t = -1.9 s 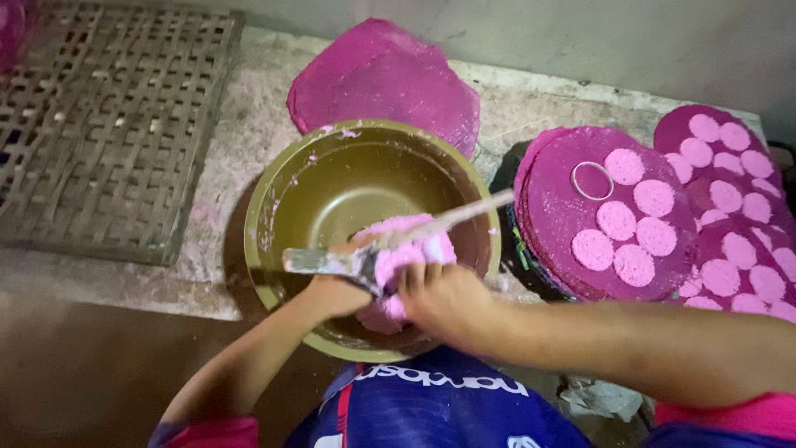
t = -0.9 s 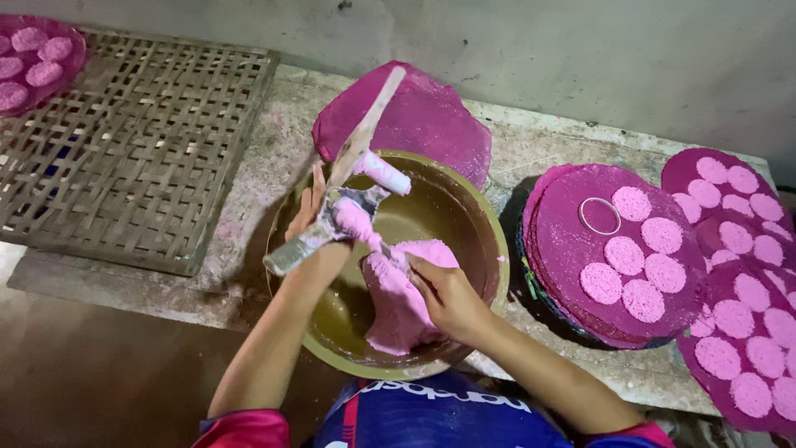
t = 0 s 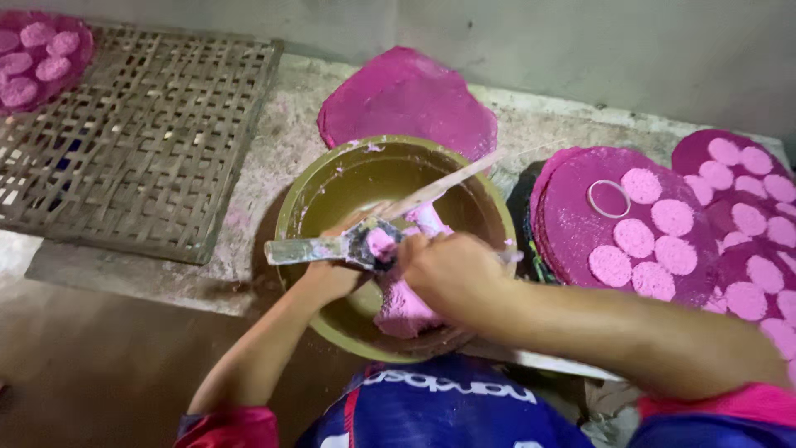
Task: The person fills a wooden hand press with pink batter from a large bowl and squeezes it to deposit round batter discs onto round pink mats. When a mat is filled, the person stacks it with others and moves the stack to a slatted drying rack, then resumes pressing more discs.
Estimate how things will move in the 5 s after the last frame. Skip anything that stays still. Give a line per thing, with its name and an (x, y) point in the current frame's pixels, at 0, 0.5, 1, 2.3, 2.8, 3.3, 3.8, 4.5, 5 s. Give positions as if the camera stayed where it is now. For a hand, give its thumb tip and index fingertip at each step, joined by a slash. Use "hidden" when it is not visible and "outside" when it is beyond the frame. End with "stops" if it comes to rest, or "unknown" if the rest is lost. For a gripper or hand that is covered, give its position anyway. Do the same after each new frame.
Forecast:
wooden hand press: (373, 234) (351, 214) (349, 194) (325, 192) (557, 320) (606, 300) (697, 292) (681, 276) (690, 280)
batter-coated knife: (404, 230) (391, 220) (397, 247) (399, 267) (386, 283) stops
white ring mold: (608, 199) (608, 199) (608, 199) (608, 199) (608, 199) (608, 199) (608, 199) (608, 199) (573, 226)
stack of round pink mats with batter discs: (626, 233) (626, 233) (626, 233) (626, 233) (626, 233) (626, 233) (585, 240) (585, 227) (614, 222)
left hand: (382, 257)/(381, 212) (364, 219)/(351, 195) (369, 228)/(341, 178) (349, 248)/(352, 229) (553, 334)/(541, 313) (588, 334)/(584, 302) (525, 190)/(509, 181) (509, 282)/(470, 260) (542, 261)/(520, 207)
right hand: (425, 269)/(422, 255) (428, 259)/(414, 229) (422, 270)/(412, 248) (423, 260)/(409, 223) (660, 340)/(662, 307) (713, 363)/(643, 317) (685, 361)/(647, 318) (675, 345)/(634, 307) (682, 348)/(647, 308)

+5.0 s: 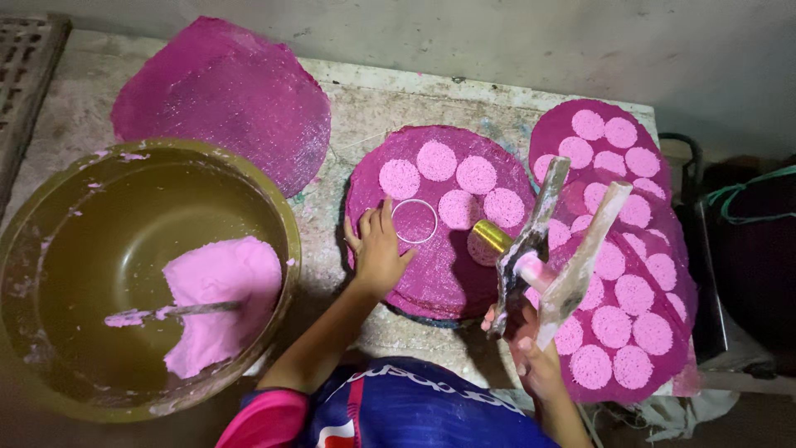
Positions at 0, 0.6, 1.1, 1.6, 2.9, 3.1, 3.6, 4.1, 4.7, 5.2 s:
wooden hand press: (542, 268) (451, 267) (425, 212) (432, 199) (458, 195) (493, 204) (560, 249) (568, 283) (466, 243) (468, 240)
white ring mold: (414, 221) (415, 220) (415, 220) (415, 220) (415, 220) (413, 222) (419, 227) (442, 256) stops
left hand: (416, 252)/(385, 196) (365, 173)/(420, 157) (331, 153)/(343, 154) (349, 135)/(361, 139) (395, 196)/(385, 179) (425, 253)/(394, 208) (429, 253)/(396, 211) (445, 280)/(427, 230) (370, 163)/(399, 182) (384, 169)/(402, 190)
right hand: (523, 341)/(509, 296) (509, 280)/(467, 311) (462, 216)/(471, 266) (463, 211)/(479, 238) (495, 229)/(474, 225) (533, 257)/(490, 244) (587, 307)/(526, 287) (596, 339)/(538, 310) (501, 252)/(515, 294) (496, 252)/(511, 270)

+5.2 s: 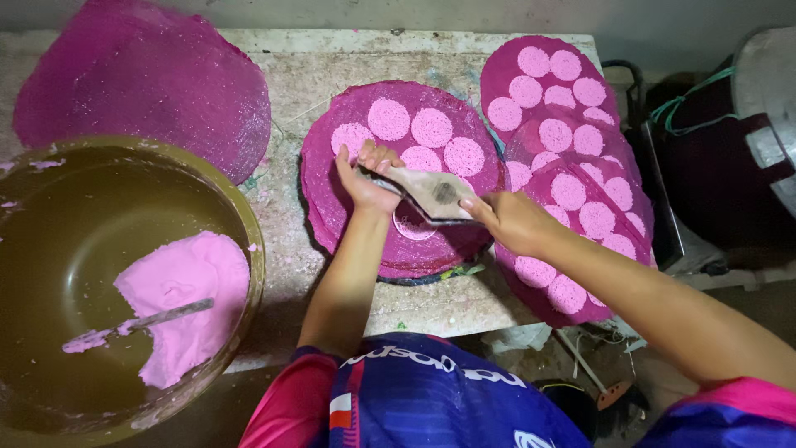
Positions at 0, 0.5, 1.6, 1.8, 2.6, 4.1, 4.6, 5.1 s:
wooden hand press: (435, 197) (417, 198) (433, 175) (468, 172) (537, 208) (253, 341) (52, 304) (73, 311)
batter-coated knife: (139, 324) (139, 324) (139, 324) (139, 324) (139, 324) (139, 324) (178, 307) (229, 246)
white ring mold: (415, 220) (415, 220) (415, 220) (415, 220) (365, 228) stops
left hand: (337, 138)/(360, 157) (319, 138)/(346, 156) (377, 183)/(384, 178) (387, 217)/(383, 188) (374, 255)/(339, 191) (186, 372)/(202, 353) (103, 323)/(93, 314) (112, 316)/(72, 296)
right hand: (464, 203)/(482, 218) (448, 204)/(462, 225) (472, 194)/(466, 207) (496, 202)/(477, 215) (556, 248)/(516, 259) (373, 293)/(367, 281) (228, 296)/(222, 286) (248, 257)/(253, 244)

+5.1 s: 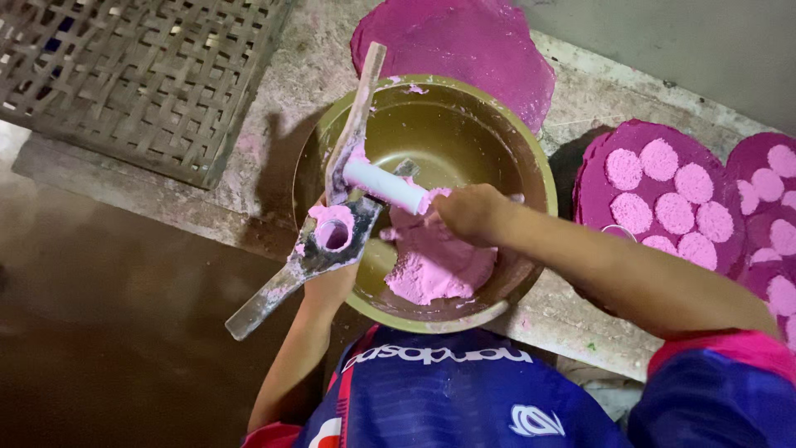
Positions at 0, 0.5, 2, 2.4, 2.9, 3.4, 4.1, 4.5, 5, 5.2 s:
wooden hand press: (342, 205) (349, 204) (385, 206) (361, 171) (363, 191) (354, 173) (376, 193) (333, 153) (362, 142) (364, 140)
batter-coated knife: (435, 205) (451, 243) (435, 230) (422, 207) (439, 216) (460, 199) (427, 213) (415, 175) (425, 165) (404, 189)
left hand: (365, 223)/(346, 193) (370, 224)/(350, 190) (388, 221)/(386, 208) (378, 189)/(385, 172) (381, 201)/(373, 149) (383, 181)/(381, 161) (390, 202)/(382, 166) (361, 175)/(349, 147) (377, 162)/(346, 111) (375, 158)/(322, 97)
right hand: (440, 221)/(444, 211) (475, 264)/(461, 245) (488, 256)/(489, 242) (468, 234)/(466, 215) (498, 250)/(487, 226) (528, 244)/(514, 219) (473, 241)/(471, 223) (483, 230)/(473, 195) (453, 204)/(443, 184) (430, 220)/(420, 194)

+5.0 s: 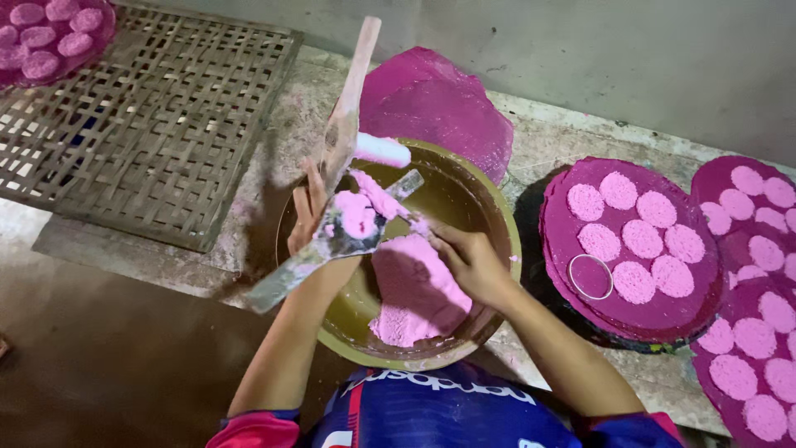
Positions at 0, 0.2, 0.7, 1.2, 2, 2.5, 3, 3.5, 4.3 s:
wooden hand press: (342, 199) (345, 197) (315, 187) (501, 335) (637, 307) (606, 273) (586, 275) (578, 256) (586, 256)
batter-coated knife: (404, 214) (388, 238) (393, 296) (380, 306) stops
left hand: (359, 216)/(325, 174) (358, 212)/(304, 164) (334, 237)/(337, 223) (477, 341)/(485, 318) (571, 255)/(620, 208) (515, 225)/(526, 204) (488, 221)/(501, 215) (488, 194)/(503, 197) (500, 191)/(516, 193)
right hand: (431, 248)/(422, 230) (412, 265)/(402, 241) (425, 277)/(418, 238) (583, 365)/(562, 321) (686, 325)/(635, 348) (664, 274)/(631, 311) (634, 279)/(630, 332) (618, 272)/(605, 303) (621, 268)/(621, 304)

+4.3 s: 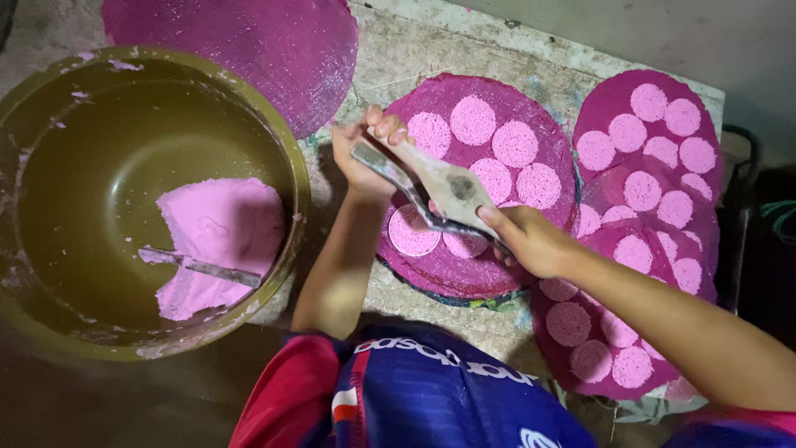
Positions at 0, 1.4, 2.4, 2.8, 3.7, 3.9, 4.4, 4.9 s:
wooden hand press: (448, 197) (575, 242) (512, 216) (445, 211) (406, 174) (405, 185) (420, 169) (451, 178)
white ring mold: (414, 230) (387, 161) (396, 213) stops
left hand: (348, 119)/(367, 121) (392, 187)/(367, 114) (375, 227)/(351, 194) (310, 119)/(358, 131) (291, 104)/(316, 127) (300, 116)/(320, 136) (313, 101)/(334, 118) (392, 213)/(375, 162)
right hand: (483, 211)/(489, 246) (589, 308)/(540, 269) (551, 264)/(498, 265) (487, 210)/(485, 255) (437, 187)/(450, 202) (439, 193)/(454, 221) (448, 180)/(456, 196) (499, 220)/(464, 213)

